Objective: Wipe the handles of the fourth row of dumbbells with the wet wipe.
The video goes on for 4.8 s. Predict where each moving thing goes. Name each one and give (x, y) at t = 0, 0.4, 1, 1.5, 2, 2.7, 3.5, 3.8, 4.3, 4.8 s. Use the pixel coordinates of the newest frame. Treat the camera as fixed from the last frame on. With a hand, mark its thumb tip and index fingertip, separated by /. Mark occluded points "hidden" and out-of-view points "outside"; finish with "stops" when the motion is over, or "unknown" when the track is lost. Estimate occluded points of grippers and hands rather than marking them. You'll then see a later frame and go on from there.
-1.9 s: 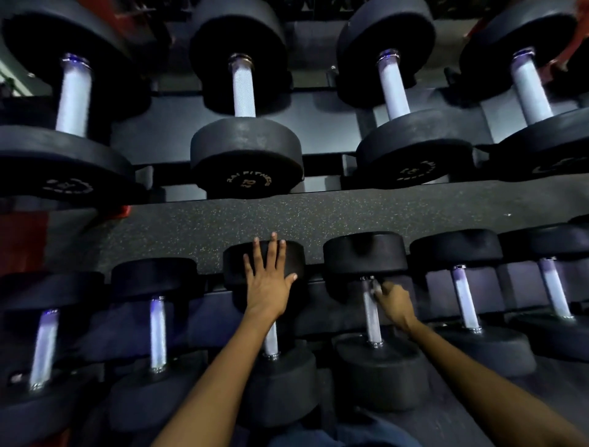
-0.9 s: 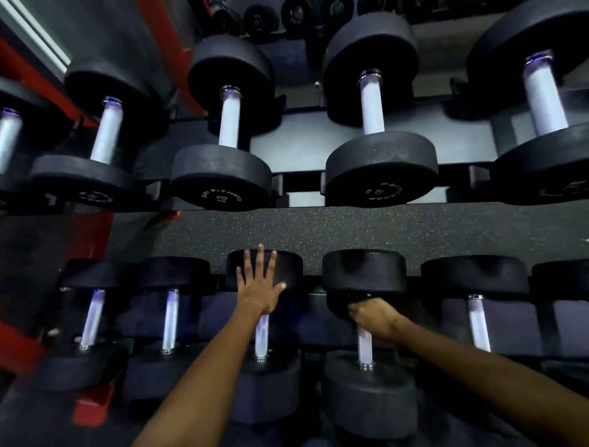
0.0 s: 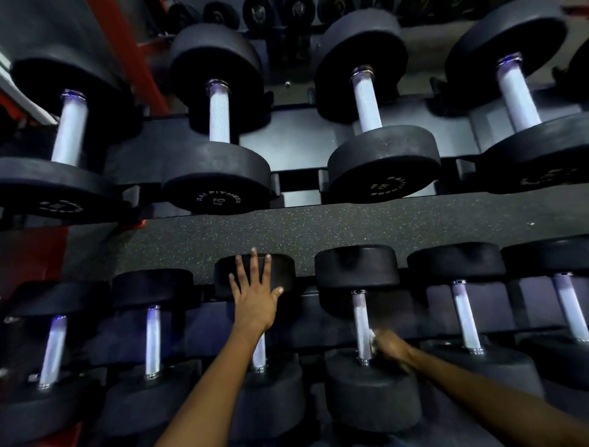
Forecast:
white wet wipe: (372, 338) (372, 338) (438, 310) (476, 327) (480, 336) (482, 342) (487, 349) (477, 335) (455, 342) (472, 306)
left hand: (282, 285)/(263, 254) (279, 282)/(261, 253) (390, 268)/(366, 240) (389, 270)/(363, 241) (389, 273)/(364, 242) (389, 273)/(364, 243) (390, 274)/(365, 243) (391, 272)/(368, 241) (387, 273)/(363, 241) (386, 273)/(360, 244)
right hand: (368, 336)/(363, 345) (372, 342)/(371, 352) (442, 315)/(431, 311) (476, 329)/(477, 340) (488, 339)/(481, 343) (488, 340)/(485, 342) (502, 346)/(490, 344) (479, 338)/(477, 346) (459, 345)/(455, 344) (483, 321)/(471, 317)

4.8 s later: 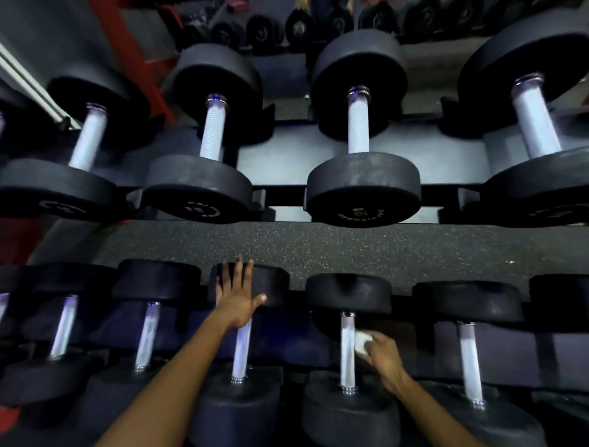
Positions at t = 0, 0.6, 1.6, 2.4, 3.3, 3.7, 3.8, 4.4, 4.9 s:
white wet wipe: (363, 342) (359, 335) (336, 369) (338, 347) (359, 347) (358, 321) (355, 321) (342, 322) (332, 323)
right hand: (371, 360)/(356, 354) (358, 335)/(361, 347) (347, 358)/(347, 366) (356, 349)/(341, 347) (361, 362)/(355, 363) (345, 327)/(344, 321) (323, 330)/(340, 316) (332, 322)/(342, 319) (335, 325)/(327, 323)

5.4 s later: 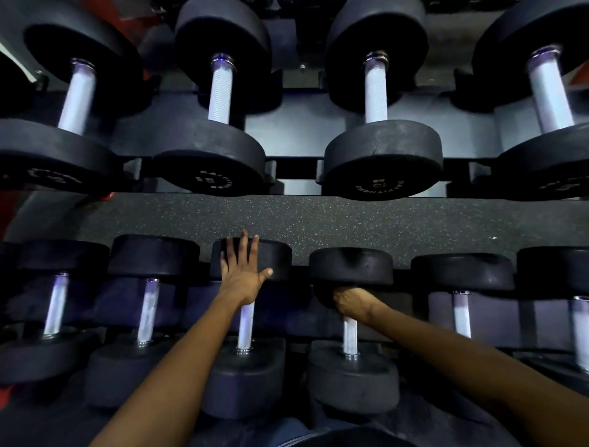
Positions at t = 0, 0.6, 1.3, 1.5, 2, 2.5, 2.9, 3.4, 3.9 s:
white wet wipe: hidden hidden (355, 303) (362, 344) (342, 301) (360, 325) (375, 346) (344, 342) (362, 343)
right hand: (350, 313)/(352, 312) (358, 303)/(352, 292) (352, 315)/(358, 318) (362, 329)/(361, 335) (355, 299)/(345, 299) (351, 359)/(355, 352) (379, 342)/(372, 343) (359, 358)/(348, 347) (360, 354)/(357, 346)

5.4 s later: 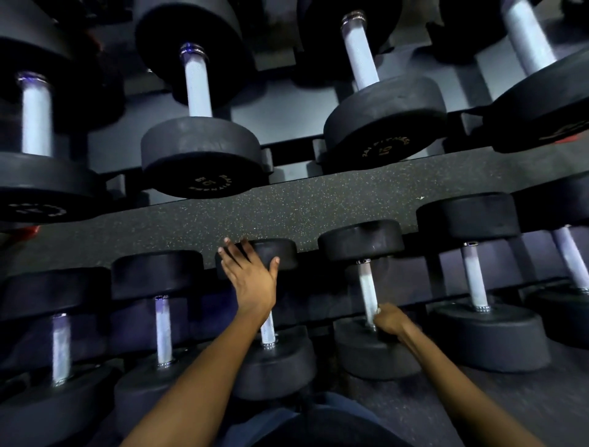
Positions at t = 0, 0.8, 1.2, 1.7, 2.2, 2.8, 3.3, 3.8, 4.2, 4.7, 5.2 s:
white wet wipe: hidden (346, 329) (360, 328) (377, 328) (383, 314) (366, 315) (383, 306) (377, 270) (375, 278) (387, 314) (359, 278)
left hand: (276, 259)/(243, 246) (276, 260)/(258, 237) (275, 258)/(257, 236) (277, 261)/(259, 236) (275, 260)/(260, 236) (272, 259)/(253, 234) stops
right hand: (373, 320)/(375, 316) (355, 319)/(356, 316) (366, 316)/(368, 318) (382, 325)/(376, 322) (391, 321)/(378, 324) (378, 329)/(369, 322) (384, 302)/(380, 301) (379, 272)/(375, 273) (379, 281)/(373, 285) (388, 310)/(385, 321) (380, 300)/(374, 299)

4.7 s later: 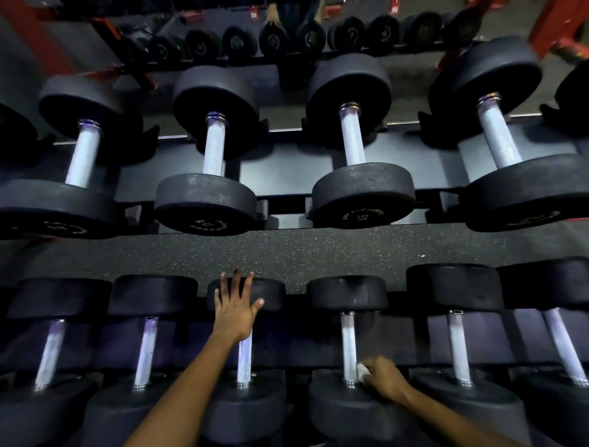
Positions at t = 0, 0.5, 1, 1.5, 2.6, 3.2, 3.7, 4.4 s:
white wet wipe: (363, 371) (341, 329) hidden hidden hidden (350, 353) (358, 324) hidden
right hand: (365, 368)/(360, 379) (358, 356)/(354, 353) (362, 368)/(364, 368) (356, 371)/(355, 363) (354, 370)/(354, 372) (358, 336)/(347, 335) (355, 328)/(352, 334) (333, 327)/(344, 324)

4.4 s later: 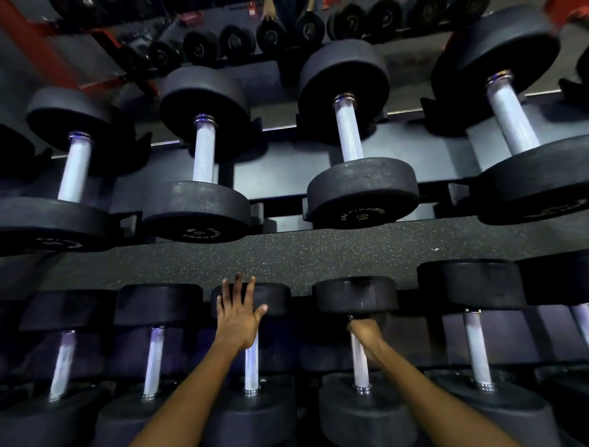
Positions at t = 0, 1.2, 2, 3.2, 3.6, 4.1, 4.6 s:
white wet wipe: hidden hidden hidden hidden hidden (386, 325) (479, 330)
left hand: (264, 303)/(249, 276) (264, 302)/(249, 275) (264, 302)/(251, 275) (265, 303)/(251, 275) (265, 302)/(251, 275) (320, 319)/(306, 285) (390, 298)/(367, 269)
right hand: (341, 330)/(353, 326) (358, 338)/(347, 330) (368, 350)/(371, 348) (337, 327)/(345, 319) (339, 324)/(346, 318) (390, 329)/(387, 322) (494, 338)/(481, 329)

